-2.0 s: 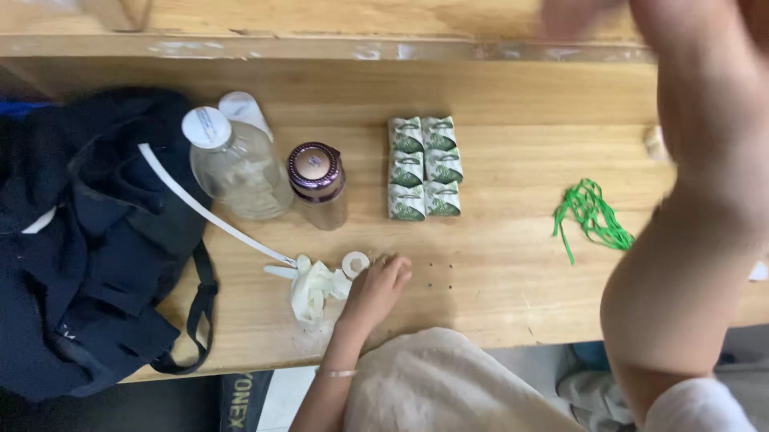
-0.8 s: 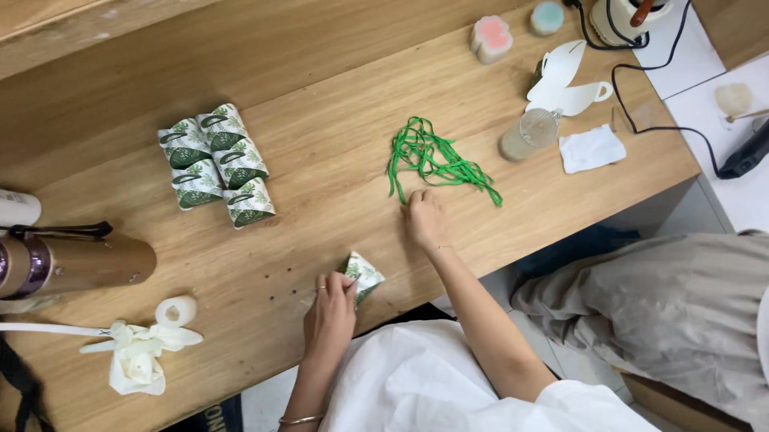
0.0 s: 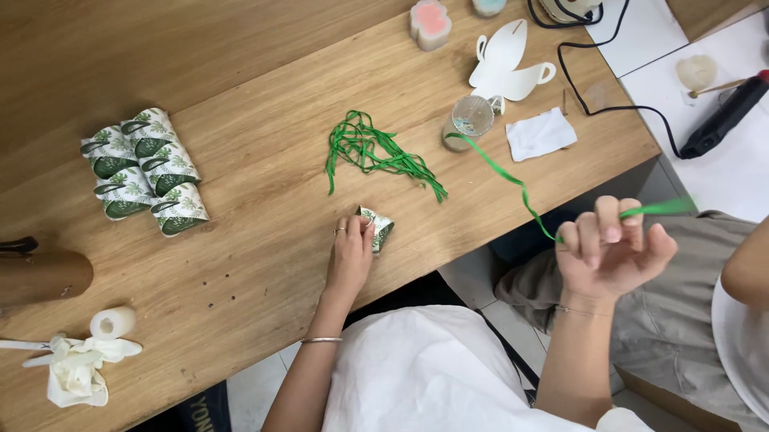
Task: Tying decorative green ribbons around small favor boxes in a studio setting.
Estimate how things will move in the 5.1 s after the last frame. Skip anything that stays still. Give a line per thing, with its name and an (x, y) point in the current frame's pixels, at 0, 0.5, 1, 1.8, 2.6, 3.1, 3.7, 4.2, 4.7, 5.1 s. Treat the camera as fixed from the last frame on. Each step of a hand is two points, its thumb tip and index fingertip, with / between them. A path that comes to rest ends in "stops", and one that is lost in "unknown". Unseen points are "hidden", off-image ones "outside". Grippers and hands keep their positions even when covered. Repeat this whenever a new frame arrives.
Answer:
green ribbon: (547, 232) (471, 193) (398, 215) (355, 231) (369, 218) (368, 213) (373, 219) (368, 220) (363, 221) (351, 220)
left hand: (373, 227)/(366, 226) (373, 230)/(373, 231) (369, 239)/(368, 225) (303, 221)/(304, 222) (354, 212)/(345, 201) (376, 220)/(368, 197) (369, 218)/(368, 221) (375, 235)/(371, 229) (356, 221)/(364, 232) (329, 216)/(329, 228)
right hand: (649, 227)/(625, 236) (447, 213)/(450, 210) (378, 240)/(375, 238) (404, 237)/(403, 232) (397, 207)/(385, 214) (384, 215)/(392, 228) (377, 236)/(381, 221) (384, 233)/(380, 230) (386, 232)/(388, 228) (374, 232)/(383, 232)

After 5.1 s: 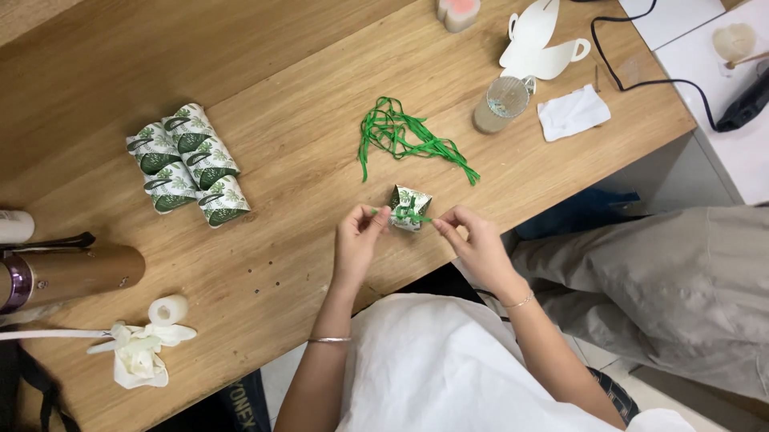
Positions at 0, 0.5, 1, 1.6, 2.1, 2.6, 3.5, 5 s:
green and white favor box: (410, 209) (405, 211) (394, 219) (391, 228) (391, 236) (390, 240) stops
green ribbon: (410, 215) (406, 214) (397, 219) (396, 227) (394, 230) (392, 233) stops
left hand: (387, 212)/(386, 223) (325, 187)/(316, 201) (305, 211)/(295, 224) (388, 231)/(384, 224) (374, 227)/(368, 236) (377, 223)/(387, 225) (396, 239)/(390, 235) (390, 233)/(386, 230)
right hand: (435, 226)/(442, 226) (493, 241)/(503, 249) (494, 225)/(502, 234) (396, 239)/(400, 222) (414, 227)/(415, 233) (410, 227)/(403, 231) (411, 227)/(414, 222) (400, 235)/(402, 230)

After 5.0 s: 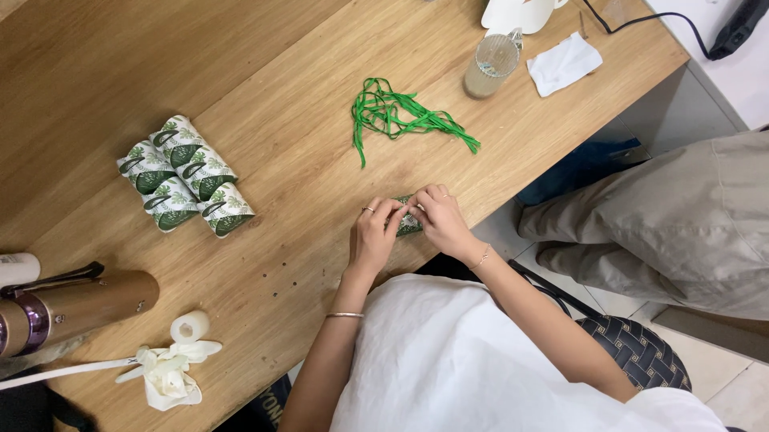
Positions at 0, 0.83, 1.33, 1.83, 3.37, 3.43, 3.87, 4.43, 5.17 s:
green and white favor box: (407, 216) (402, 214) (405, 217) (406, 217) outside hidden hidden hidden hidden
green and white favor box: (226, 210) (226, 210) (226, 210) (226, 210) (226, 210) (226, 210) (226, 210) (226, 210) (296, 258)
left hand: (401, 208)/(396, 206) (389, 206)/(394, 212) (398, 210)/(402, 214) (385, 214)/(387, 214) unknown
right hand: (411, 209)/(412, 203) (419, 213)/(421, 214) (417, 213)/(416, 214) (439, 214)/(442, 217) unknown

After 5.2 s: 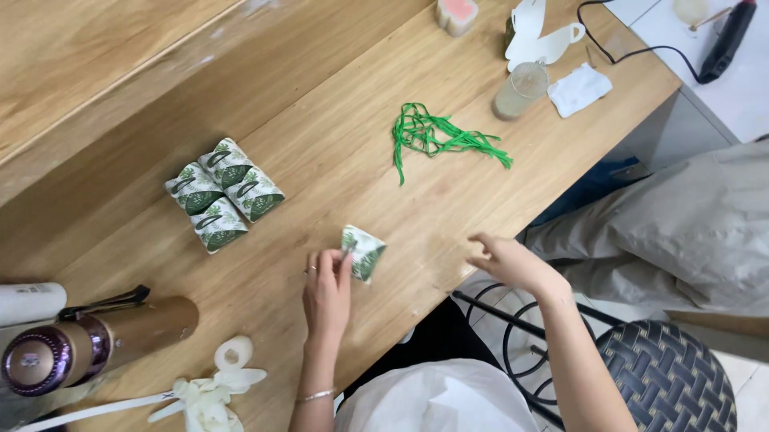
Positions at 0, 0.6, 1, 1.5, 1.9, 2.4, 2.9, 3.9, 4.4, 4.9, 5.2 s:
green and white favor box: (362, 253) (447, 210) (439, 213) (439, 213) (439, 213) (439, 213) (446, 215) (448, 224) (478, 231) stops
green ribbon: hidden (434, 140) (493, 130) (531, 221) (550, 216) (525, 264) (500, 227) (463, 227) (467, 218) (486, 212) (486, 212)
left hand: (351, 258)/(341, 260) (482, 205)/(463, 194) (519, 145)/(501, 93) (493, 231)/(498, 231) (444, 245)/(459, 263) (465, 287)/(455, 300) (441, 217)/(438, 210) (443, 224)/(438, 224) (404, 212)/(406, 213) (454, 205)/(455, 204) (466, 213)/(460, 198)
right hand: (468, 260)/(470, 239) (436, 136)/(437, 134) (507, 143)/(508, 144) (589, 212)/(588, 217) (650, 181)/(647, 198) (624, 199)/(621, 194) (538, 204)/(540, 203) (465, 229)/(459, 221) (518, 210)/(511, 211) (534, 200)/(517, 194) (516, 196)/(502, 197)

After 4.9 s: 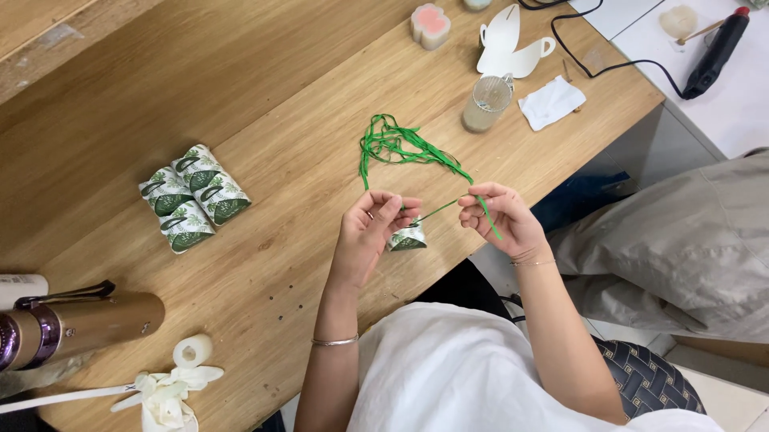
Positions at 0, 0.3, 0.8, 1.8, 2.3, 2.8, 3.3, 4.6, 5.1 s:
green and white favor box: (407, 235) (407, 235) (407, 235) (407, 235) (407, 235) (407, 235) (433, 225) (411, 225) (409, 236)
green ribbon: (435, 211) (438, 212) (430, 204) (432, 212) (431, 218) (434, 224) (431, 219) (413, 229) (411, 232)
left hand: (396, 203)/(400, 202) (411, 212)/(408, 197) (414, 215)/(420, 213) (428, 214)/(421, 201) (429, 219)/(411, 205) (425, 217)/(415, 208) (365, 192)/(353, 190) (409, 231)/(410, 215) (401, 237)/(393, 238)
right hand: (488, 199)/(471, 193) (471, 195)/(458, 196) (446, 204)/(433, 213) (436, 224)/(439, 222) (438, 222)/(437, 215) (455, 223)/(455, 227) (505, 242)/(506, 248) (414, 242)/(423, 225) (427, 234)/(437, 238)

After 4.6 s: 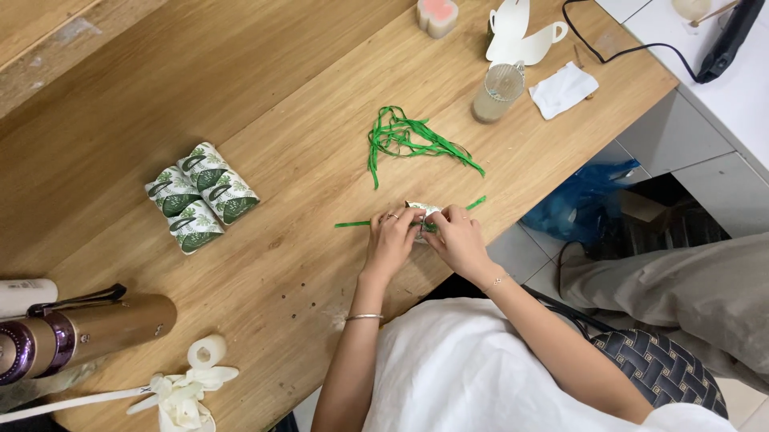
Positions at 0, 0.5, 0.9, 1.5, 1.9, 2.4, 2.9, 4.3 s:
green and white favor box: (422, 220) (419, 230) (426, 231) stops
left hand: (419, 226)/(420, 210) (411, 233)/(403, 234) (408, 217)/(415, 222) (420, 218)/(423, 209) (431, 226)/(421, 210) (423, 223)/(422, 221) (429, 221)/(423, 215) (421, 226)/(426, 229)
right hand: (424, 237)/(432, 220) (437, 229)/(447, 233) (450, 213)/(443, 217) (446, 217)/(437, 206) (439, 219)/(444, 208) (434, 225)/(438, 212) (436, 227)/(435, 220) (434, 229)/(439, 229)

